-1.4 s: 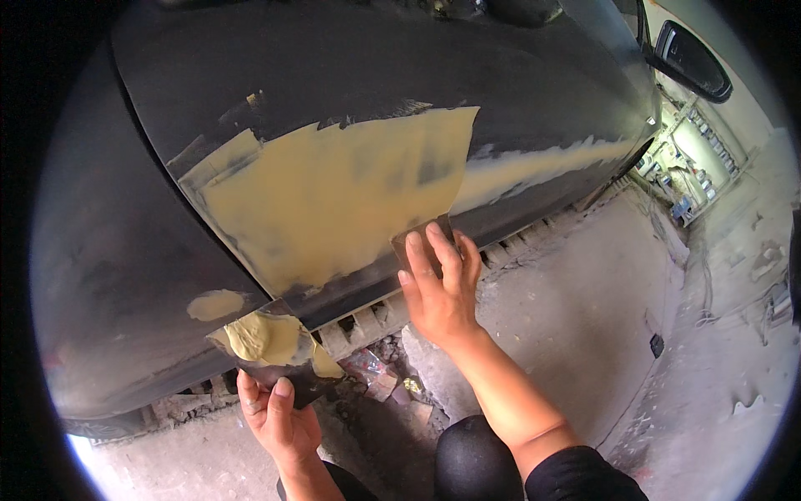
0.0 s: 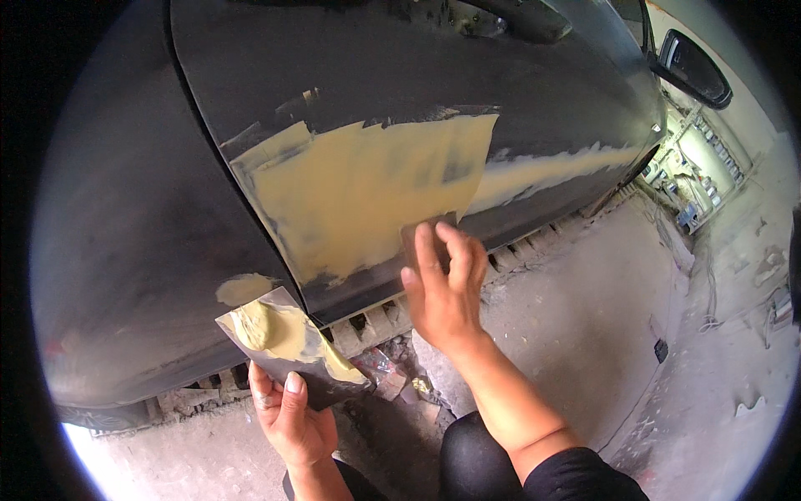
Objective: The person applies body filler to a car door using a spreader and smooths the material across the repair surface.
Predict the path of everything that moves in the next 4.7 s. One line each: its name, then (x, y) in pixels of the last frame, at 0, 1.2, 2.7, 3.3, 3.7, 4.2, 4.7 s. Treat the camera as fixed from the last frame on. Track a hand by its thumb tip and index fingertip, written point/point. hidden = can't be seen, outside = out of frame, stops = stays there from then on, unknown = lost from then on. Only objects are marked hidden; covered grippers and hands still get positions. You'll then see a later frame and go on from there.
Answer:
metal plate with mound of yellow filler: (290, 347) (271, 336) (276, 334) (285, 332) (288, 331) (287, 332) (326, 333)
dark flat filler spreader: (431, 245) (454, 261) (468, 188) (438, 220) (471, 212) (441, 241) (396, 346)
left hand: (290, 379)/(260, 338) (268, 370)/(237, 328) (281, 376)/(245, 334) (289, 376)/(252, 333) (294, 374)/(254, 329) (290, 378)/(251, 332) (325, 366)/(295, 317)
right hand: (410, 272)/(420, 227) (434, 274)/(455, 240) (448, 225)/(460, 172) (425, 259)/(431, 207) (454, 248)/(464, 200) (418, 269)/(430, 229) (412, 402)/(401, 368)

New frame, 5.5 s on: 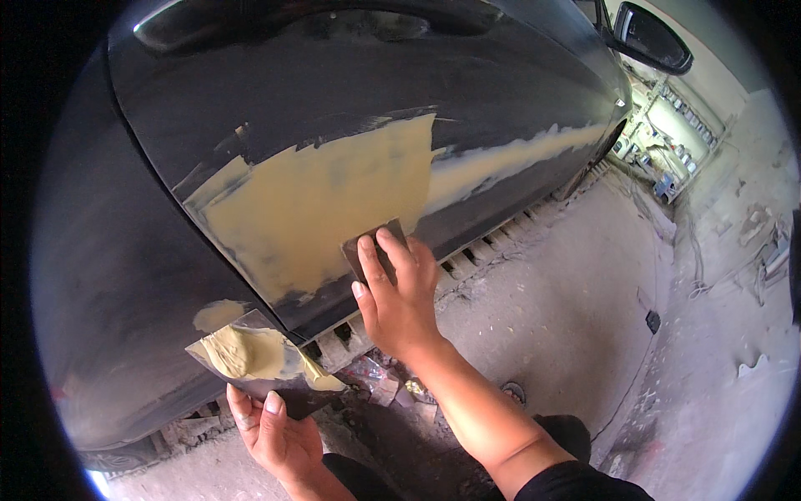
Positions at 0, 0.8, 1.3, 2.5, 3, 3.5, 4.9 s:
metal plate with mound of yellow filler: (265, 364) (257, 370) (256, 366) (297, 352) (302, 355) (357, 372) (332, 341)
dark flat filler spreader: (377, 253) (381, 264) (441, 201) (372, 371) (433, 397) (403, 366) (445, 276)
left hand: (271, 406)/(233, 365) (258, 408)/(222, 367) (258, 404)/(222, 365) (300, 384)/(269, 343) (321, 401)/(276, 350) (373, 407)/(364, 362) (337, 374)/(318, 348)
right hand: (359, 286)/(361, 240) (363, 291)/(375, 250) (429, 223)/(449, 183) (399, 406)/(377, 375) (449, 398)/(442, 376) (420, 370)/(415, 336) (461, 317)/(448, 281)

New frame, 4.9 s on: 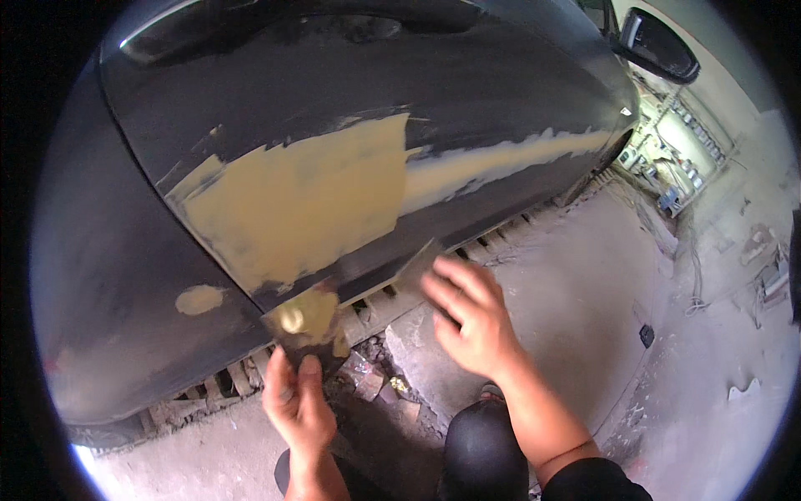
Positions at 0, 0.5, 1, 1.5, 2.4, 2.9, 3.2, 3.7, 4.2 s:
metal plate with mound of yellow filler: (308, 331) (309, 339) (319, 335) (313, 338) (296, 343) (291, 336) stops
dark flat filler spreader: (425, 276) (453, 153) (431, 159) (436, 166) (410, 235) (443, 226) (434, 153) (456, 148) (434, 144)
left hand: (310, 363)/(295, 336) (307, 360)/(291, 336) (314, 357)/(301, 328) (310, 358)/(299, 334) (295, 369)/(280, 343) (288, 361)/(267, 331) (293, 359)/(274, 327) stops
right hand: (439, 318)/(427, 281) (444, 195)/(448, 135) (423, 204)/(420, 140) (431, 211)/(425, 149) (397, 260)/(398, 225) (433, 260)/(441, 212) (421, 202)/(427, 136) (441, 185)/(450, 124) (422, 190)/(427, 123)

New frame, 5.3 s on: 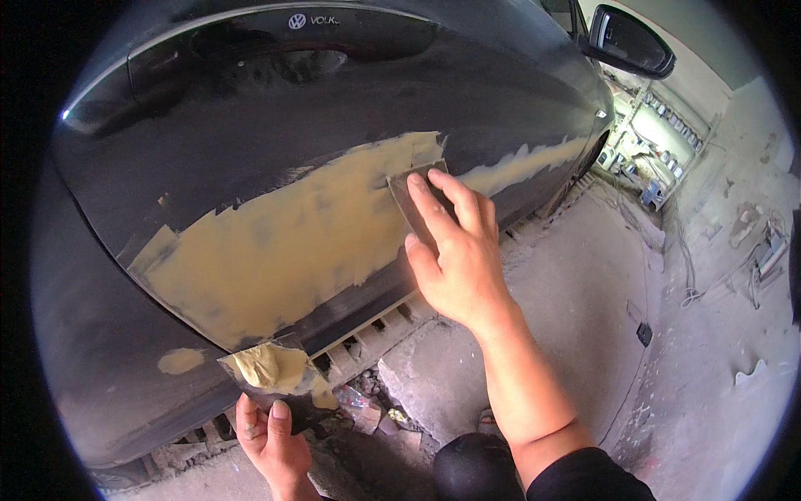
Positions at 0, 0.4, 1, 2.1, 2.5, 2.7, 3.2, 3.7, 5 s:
metal plate with mound of yellow filler: (278, 381) (278, 379) (281, 386) (283, 388) (278, 387) (286, 383) (279, 388) (279, 391) (268, 394)
dark flat filler spreader: (423, 202) (414, 249) (418, 264) (419, 269) (419, 203) (414, 243) (376, 226) (428, 184) (355, 306)
left hand: (275, 406)/(259, 376) (277, 407)/(258, 378) (281, 413)/(258, 380) (285, 414)/(262, 382) (279, 413)/(260, 383) (287, 410)/(267, 380) (280, 413)/(259, 382) (278, 417)/(257, 384) (266, 423)/(243, 388)
right hand: (417, 241)/(413, 181) (404, 281)/(403, 236) (413, 297)/(416, 256) (413, 300)/(416, 259) (406, 241)/(407, 182) (404, 278)/(402, 231) (359, 268)/(370, 202) (419, 212)/(436, 156) (343, 331)/(347, 293)

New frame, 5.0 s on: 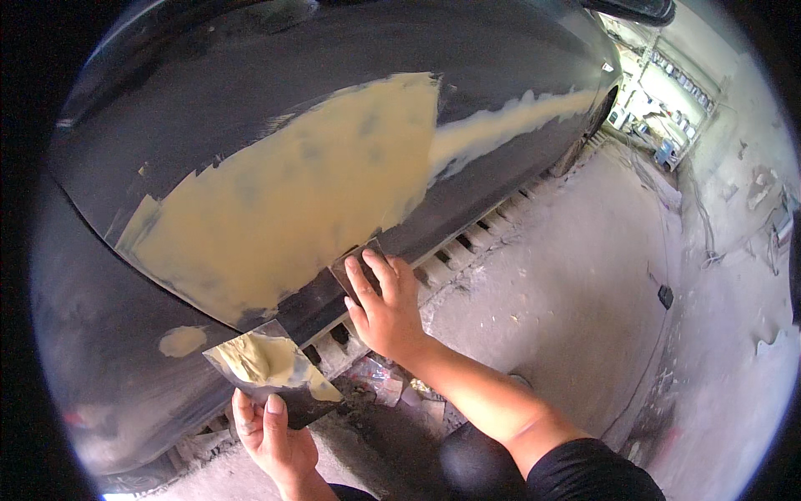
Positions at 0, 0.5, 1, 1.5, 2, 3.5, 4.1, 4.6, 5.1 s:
metal plate with mound of yellow filler: (273, 372) (272, 371) (285, 370) (253, 386) (237, 386) (345, 363) (306, 353) (391, 351) (483, 336)
dark flat filler spreader: (362, 271) (381, 247) (347, 381) (446, 201) (352, 301) (521, 184) (418, 172) (452, 345) (534, 349)
left hand: (271, 404)/(247, 368) (270, 401)/(248, 369) (280, 397)/(257, 363) (249, 420)/(223, 380) (234, 418)/(209, 381) (339, 389)/(322, 345) (307, 388)/(274, 344) (398, 380)/(353, 345) (490, 364)/(453, 333)
right hand: (352, 299)/(352, 257) (363, 266)/(389, 225) (363, 433)/(332, 382) (424, 221)/(447, 194) (344, 313)/(359, 271) (514, 216)/(526, 166) (416, 214)/(411, 150) (481, 366)/(452, 346) (532, 338)/(496, 340)

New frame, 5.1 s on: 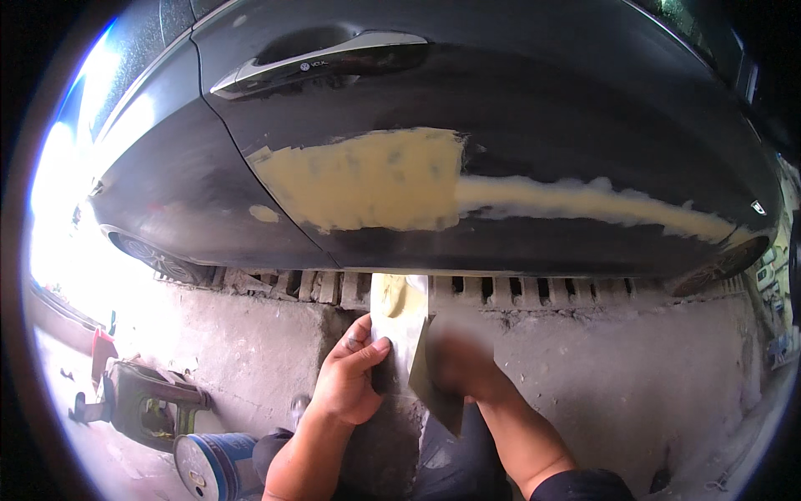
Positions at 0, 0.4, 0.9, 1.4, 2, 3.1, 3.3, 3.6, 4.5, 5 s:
metal plate with mound of yellow filler: (399, 328) (361, 292) (366, 306) (360, 319) (369, 288) (343, 263) (349, 261) (351, 263) (339, 264) (337, 267)
dark flat filler spreader: (437, 376) (464, 337) (405, 328) (395, 324) (424, 268) (505, 181) (495, 166) (499, 164) (479, 230) (475, 248)
left hand: (381, 342)/(388, 312) (353, 316)/(345, 276) (360, 336)/(369, 295) (351, 324)/(360, 302) (358, 300)/(364, 271) (332, 281)/(328, 251) (336, 280)/(334, 251) (337, 278)/(337, 251) (327, 279)/(323, 251) (321, 283)/(318, 253)
right hand: (439, 366)/(422, 347) (472, 339)/(469, 318) (418, 326)/(426, 300) (428, 350)/(394, 332) (431, 308)/(406, 273) (488, 213)/(497, 160) (478, 202)/(485, 150) (480, 198)/(489, 147) (464, 249)/(465, 214) (461, 262)/(463, 236)

